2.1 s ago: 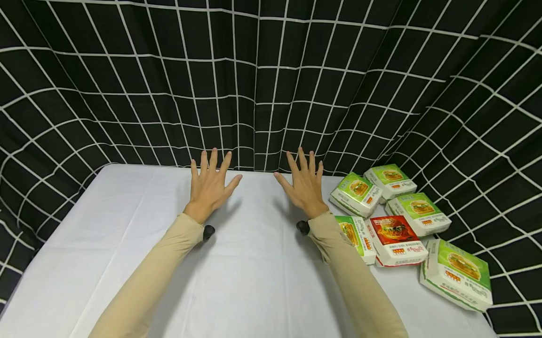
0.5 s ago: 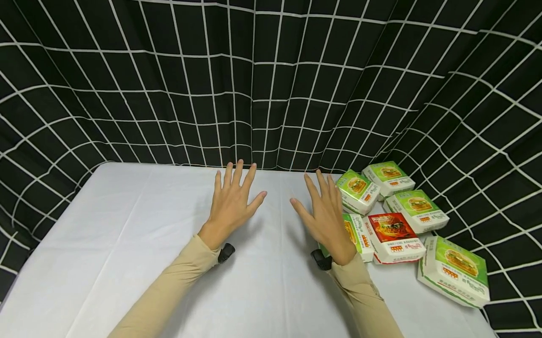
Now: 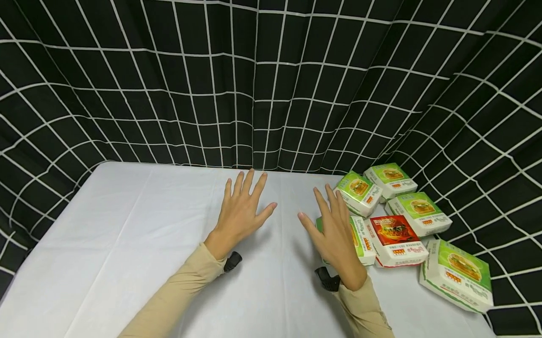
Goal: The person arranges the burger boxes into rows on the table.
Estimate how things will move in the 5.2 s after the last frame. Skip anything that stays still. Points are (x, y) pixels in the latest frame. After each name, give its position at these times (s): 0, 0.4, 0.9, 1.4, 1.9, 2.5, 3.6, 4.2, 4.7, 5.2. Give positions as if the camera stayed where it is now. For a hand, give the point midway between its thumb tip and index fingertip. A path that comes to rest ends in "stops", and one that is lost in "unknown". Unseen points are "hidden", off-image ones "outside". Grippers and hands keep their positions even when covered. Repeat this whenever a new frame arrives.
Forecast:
green and white burger box: (351, 240) (351, 240) (351, 240) (351, 240) (336, 236) (324, 232) (305, 225) (300, 222) (293, 219) (273, 216)
left hand: (275, 189) (283, 195) (300, 208) (311, 226) (319, 241) (308, 229) (286, 215) (283, 211) (279, 213) (265, 214)
right hand: (313, 202) (320, 207) (331, 217) (343, 222) (337, 224) (330, 220) (324, 223) (318, 226) (311, 224) (291, 222)

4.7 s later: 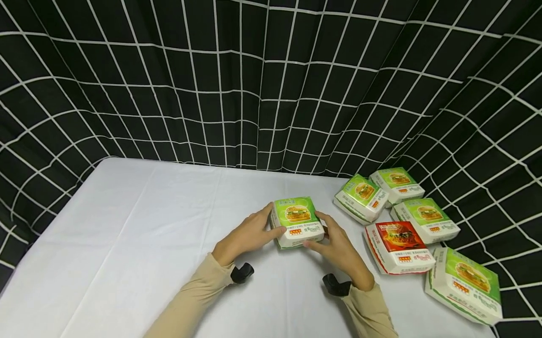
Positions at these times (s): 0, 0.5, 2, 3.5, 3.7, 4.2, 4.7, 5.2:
green and white burger box: (297, 222) (278, 218) (232, 202) (201, 189) (198, 187) (194, 185) stops
left hand: (283, 214) (269, 215) (223, 200) (188, 190) (185, 188) (180, 187) (175, 186) (174, 181)
right hand: (315, 227) (295, 224) (255, 208) (222, 203) (218, 202) (215, 201) (212, 200) (219, 198)

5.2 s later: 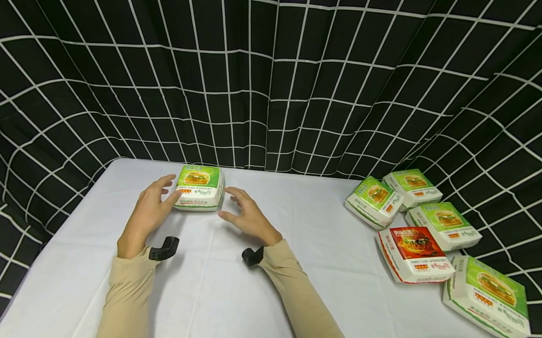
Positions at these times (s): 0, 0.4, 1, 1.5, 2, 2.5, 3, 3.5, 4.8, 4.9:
left hand: (182, 183) (194, 182) (228, 189) (253, 196) (270, 200) (288, 204) (307, 209) (322, 214) (342, 217) (342, 217)
right hand: (227, 201) (237, 198) (263, 192) (284, 189) (302, 186) (327, 185) (347, 186) (368, 189) (386, 200) (385, 201)

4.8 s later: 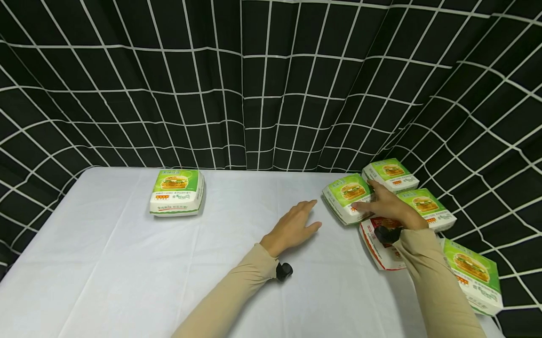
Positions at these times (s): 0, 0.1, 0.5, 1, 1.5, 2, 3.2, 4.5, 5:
green and white burger box: (348, 198) (348, 200) (337, 202) (330, 201) (318, 198) (308, 196) (277, 195) (248, 189) (242, 188)
left hand: (323, 211) (324, 211) (326, 212) (321, 209) (308, 205) (297, 203) (268, 200) (234, 189) (228, 189)
right hand: (365, 192) (364, 192) (355, 195) (347, 195) (336, 194) (327, 195) (300, 198) (268, 193) (263, 192)

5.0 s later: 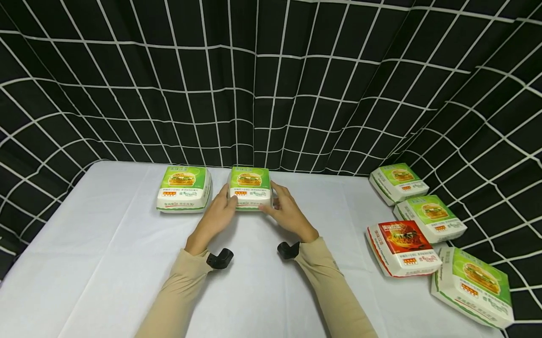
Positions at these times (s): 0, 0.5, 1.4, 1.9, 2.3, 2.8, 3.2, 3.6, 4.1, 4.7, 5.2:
left hand: (235, 188) (234, 193) (231, 193) (231, 188) (235, 184) (248, 184) (259, 189) (274, 197) (294, 211) (318, 224) (340, 233)
right hand: (270, 193) (267, 192) (263, 193) (266, 192) (273, 191) (291, 193) (305, 200) (318, 206) (338, 211) (367, 216) (398, 218)

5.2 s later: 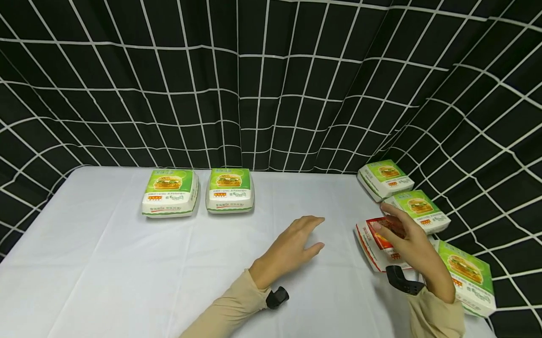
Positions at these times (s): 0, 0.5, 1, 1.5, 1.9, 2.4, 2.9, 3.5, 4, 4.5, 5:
red and white burger box: (390, 243) (389, 243) (387, 243) (380, 242) (374, 241) (367, 234) (350, 219) (336, 213) (328, 210) (316, 209) (305, 203)
left hand: (329, 231) (346, 242) (354, 249) (354, 256) (356, 255) (353, 249) (338, 231) (322, 217) (314, 215) (300, 215) (292, 213)
right hand: (384, 214) (403, 223) (409, 228) (402, 230) (397, 232) (389, 227) (370, 215) (357, 219) (348, 218) (335, 215) (325, 210)

